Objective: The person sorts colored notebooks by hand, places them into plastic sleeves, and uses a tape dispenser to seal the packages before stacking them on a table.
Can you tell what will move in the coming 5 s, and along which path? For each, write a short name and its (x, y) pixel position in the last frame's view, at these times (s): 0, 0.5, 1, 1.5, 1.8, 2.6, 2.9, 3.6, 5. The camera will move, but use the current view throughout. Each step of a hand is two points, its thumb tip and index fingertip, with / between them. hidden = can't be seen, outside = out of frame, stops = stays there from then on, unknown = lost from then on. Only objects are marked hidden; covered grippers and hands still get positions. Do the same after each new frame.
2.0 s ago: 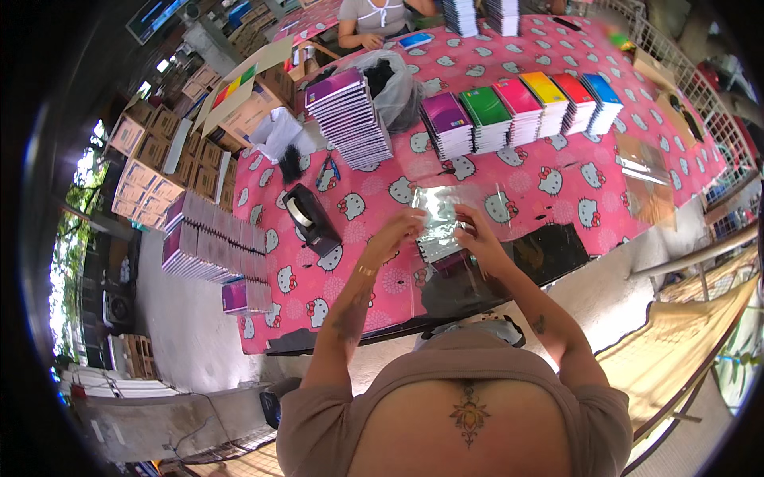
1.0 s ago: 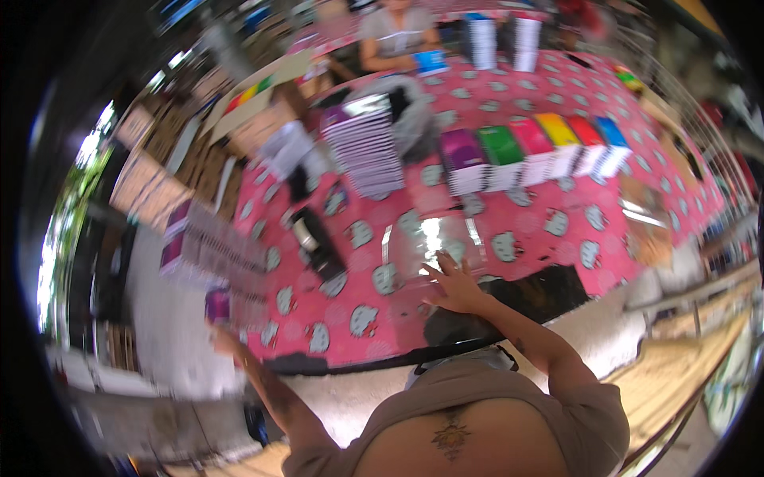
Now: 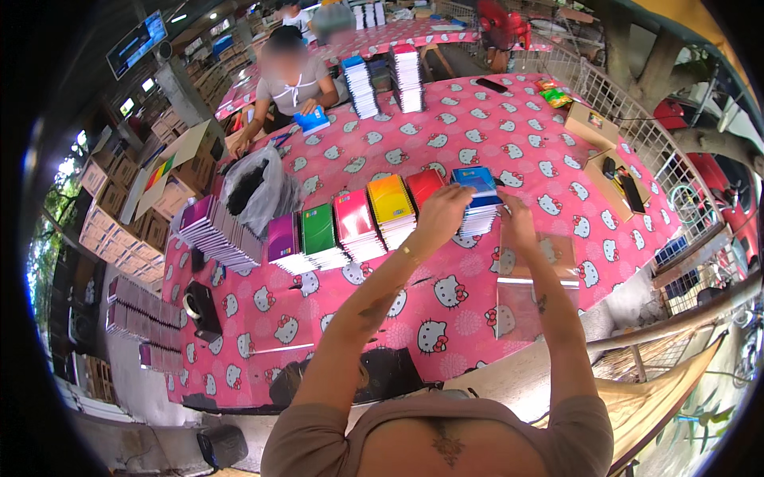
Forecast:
blue spiral notebook: (475, 185) (430, 312) (426, 318) hidden hidden hidden hidden hidden hidden
red spiral notebook: (425, 186) (425, 186) (438, 282) (437, 333) (437, 333) hidden hidden hidden hidden
yellow spiral notebook: (389, 198) (389, 198) (383, 243) (412, 324) (412, 324) hidden hidden hidden hidden
pink spiral notebook: (355, 216) (355, 216) (355, 216) (356, 210) (427, 294) (454, 299) (454, 299) (454, 299) hidden
green spiral notebook: (318, 228) (318, 228) (318, 228) (321, 220) (347, 293) (402, 325) (402, 325) (402, 325) hidden
red spiral notebook: hidden hidden (429, 194) (429, 194) (429, 194) (426, 314) (439, 308) (439, 308) hidden
yellow spiral notebook: hidden hidden (386, 199) (386, 199) (386, 199) (397, 278) (422, 329) (422, 329) hidden
purple spiral notebook: (282, 237) (282, 237) (282, 237) (282, 237) (282, 237) (282, 237) (282, 237) (330, 228) hidden
left hand: (463, 202)/(466, 192) (417, 324)/(418, 306) (361, 257)/(364, 235) (337, 246)/(329, 222) (337, 270)/(334, 268) (400, 256)/(394, 248) (365, 265)/(348, 255) (333, 287)/(338, 258) (290, 379)/(265, 344)
right hand: (500, 209)/(496, 191) (447, 291)/(448, 273) (463, 283)/(456, 272) (371, 238)/(362, 223) (440, 320)/(432, 310) (428, 340)/(423, 330) (454, 310)/(465, 293) (453, 307)/(463, 295) (284, 382)/(292, 338)

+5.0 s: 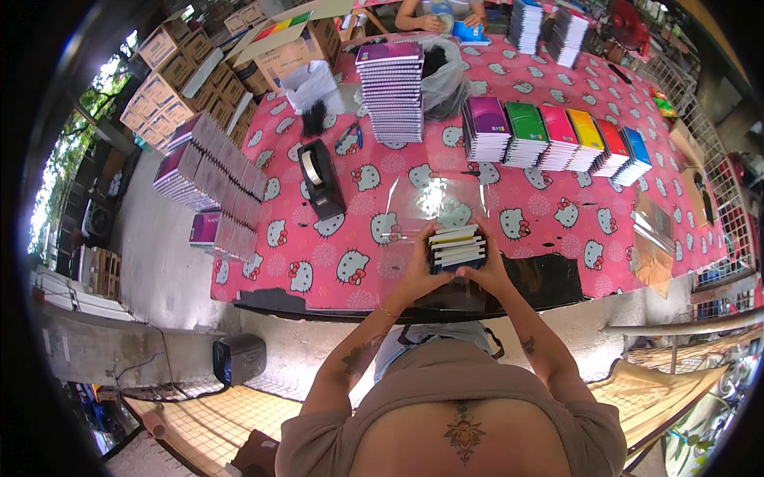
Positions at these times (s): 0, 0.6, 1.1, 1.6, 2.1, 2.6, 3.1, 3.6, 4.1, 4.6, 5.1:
bundle of assorted spiral notebooks: (456, 249) (457, 258) (464, 256) (433, 234) stops
left hand: (457, 272)/(436, 224) (455, 284)/(447, 239) (473, 279)/(464, 234) (422, 218)/(404, 230) (421, 213)/(403, 230) (410, 290)/(407, 281) (409, 287)/(412, 278) (401, 212)/(398, 211) (429, 190)/(431, 183) (429, 191)/(436, 181) (436, 240)/(438, 232)
right hand: (455, 273)/(476, 222) (448, 284)/(468, 242) (447, 281)/(460, 242) (475, 273)/(477, 224) (471, 233)/(467, 232) (468, 290)/(468, 283) (464, 288)/(467, 282) (432, 273)/(431, 251) (424, 273)/(422, 249) (429, 271)/(425, 248) (429, 276)/(425, 254)

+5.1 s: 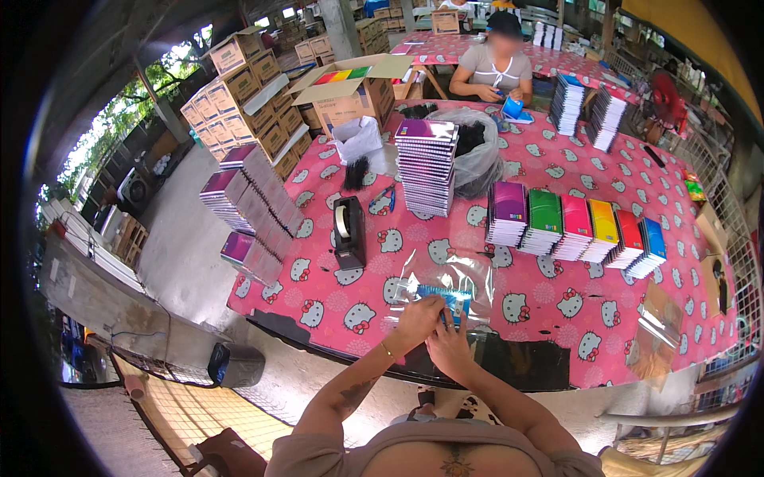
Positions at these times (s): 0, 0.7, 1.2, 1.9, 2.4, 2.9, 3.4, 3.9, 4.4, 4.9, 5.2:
bundle of assorted spiral notebooks: (443, 305) (447, 303) (452, 305) (442, 303) (431, 304) (443, 306) (438, 306) (434, 298) (434, 304) (431, 301) (422, 303)
clear plastic wrapping sheet: (443, 298) (440, 299) (434, 301) (446, 300) (448, 303) (456, 303) (437, 304) (423, 295) (401, 299) (392, 300) (392, 302)
left hand: (440, 311)/(442, 304) (421, 317)/(419, 300) (347, 252)/(350, 251) (437, 307)/(419, 313) (438, 329)/(429, 325) (440, 334)/(436, 332) (439, 332)/(444, 321) (415, 319)/(410, 291) (346, 257)/(339, 250) (341, 271)/(338, 267) (405, 296)/(409, 284)
right hand: (427, 340)/(428, 320) (449, 327)/(451, 308) (452, 329)/(454, 311) (445, 330)/(449, 314) (509, 377)/(495, 359) (511, 403)/(525, 386) (434, 296)/(440, 283) (438, 320)/(447, 280) (434, 316)/(431, 301) (409, 314)/(413, 290) (403, 313)/(406, 294)

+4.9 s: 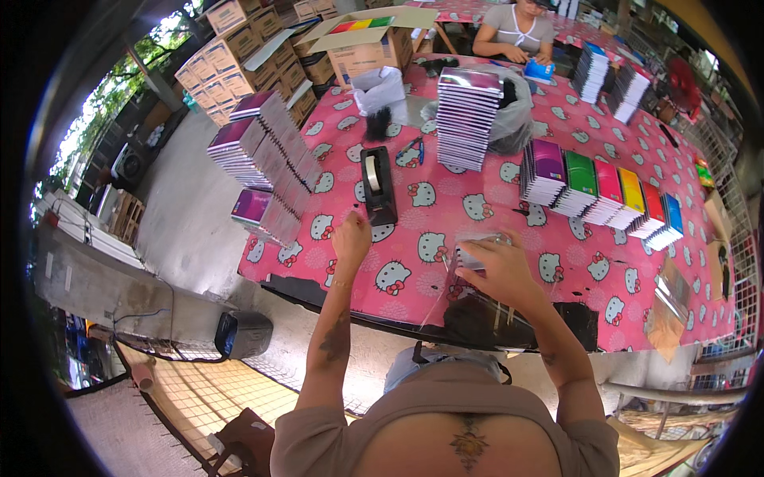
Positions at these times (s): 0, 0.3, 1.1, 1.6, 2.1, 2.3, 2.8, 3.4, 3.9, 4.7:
left hand: (369, 227)/(366, 223) (451, 253)/(456, 240) (476, 246)/(477, 216) (463, 242)/(463, 225) (470, 233)/(468, 220) (465, 242)/(463, 223) (466, 269)/(471, 253) (390, 204)/(378, 200) (365, 219)/(364, 220) (486, 239)/(480, 212)
right hand: (462, 272)/(465, 246) (455, 272)/(456, 251) (485, 281)/(483, 261) (484, 261)/(483, 245) (476, 242)/(469, 229) (474, 249)/(468, 230) (486, 264)/(485, 251) (482, 248)/(488, 234) (483, 245)/(489, 234) (487, 247)/(493, 230)

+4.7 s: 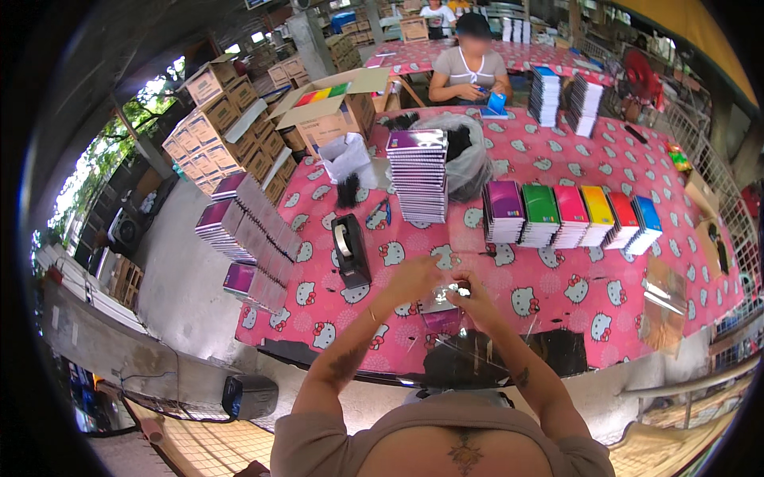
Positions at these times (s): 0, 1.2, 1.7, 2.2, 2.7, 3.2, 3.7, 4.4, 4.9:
bundle of assorted spiral notebooks: (442, 306) (446, 308) (447, 316) (439, 315) (455, 313) stops
clear plastic wrapping sheet: (442, 304) (446, 305) (446, 308) (440, 308) (454, 308) stops
left hand: (447, 288)/(437, 263) (342, 272)/(335, 272) (345, 288)/(344, 286) (428, 310)/(436, 303) (453, 307)/(459, 303) (449, 294)/(423, 268) (445, 308)/(448, 297) (446, 326)/(446, 311) (451, 328)/(449, 317)
right hand: (448, 296)/(453, 279) (451, 313)/(452, 294) (436, 330)/(436, 320) (436, 330)/(439, 310) (458, 343)/(453, 322) (463, 305)/(461, 291) (454, 310)/(444, 275) (455, 327)/(454, 315) (457, 326)/(458, 318)

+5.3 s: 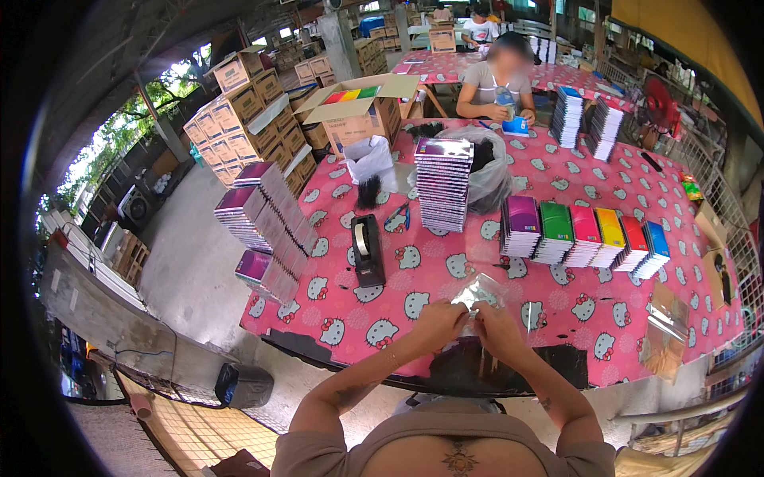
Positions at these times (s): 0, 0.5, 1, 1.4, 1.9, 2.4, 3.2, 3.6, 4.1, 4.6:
bundle of assorted spiral notebooks: (473, 315) (468, 315) (469, 317) (469, 319) (469, 319) (470, 317) (262, 271) (252, 254) stops
clear plastic wrapping sheet: (473, 311) (468, 313) (469, 314) (469, 316) (470, 317) (470, 315) (259, 270) (252, 254) stops
left hand: (466, 319)/(464, 312) (432, 288)/(423, 276) (368, 276)/(369, 274) (416, 288)/(414, 283) (471, 310)/(468, 304) (482, 340)/(483, 292) (268, 281)/(246, 279) (244, 261)/(247, 275) (364, 277)/(349, 264) (443, 340)/(441, 316)
right hand: (475, 326)/(474, 313) (476, 319)/(483, 307) (479, 320)/(485, 308) (480, 319)/(487, 306) (479, 320)/(488, 305) (478, 326)/(492, 301) (453, 351)/(459, 317) (483, 334)/(500, 310) (491, 339)/(512, 316) (491, 339)/(510, 316)

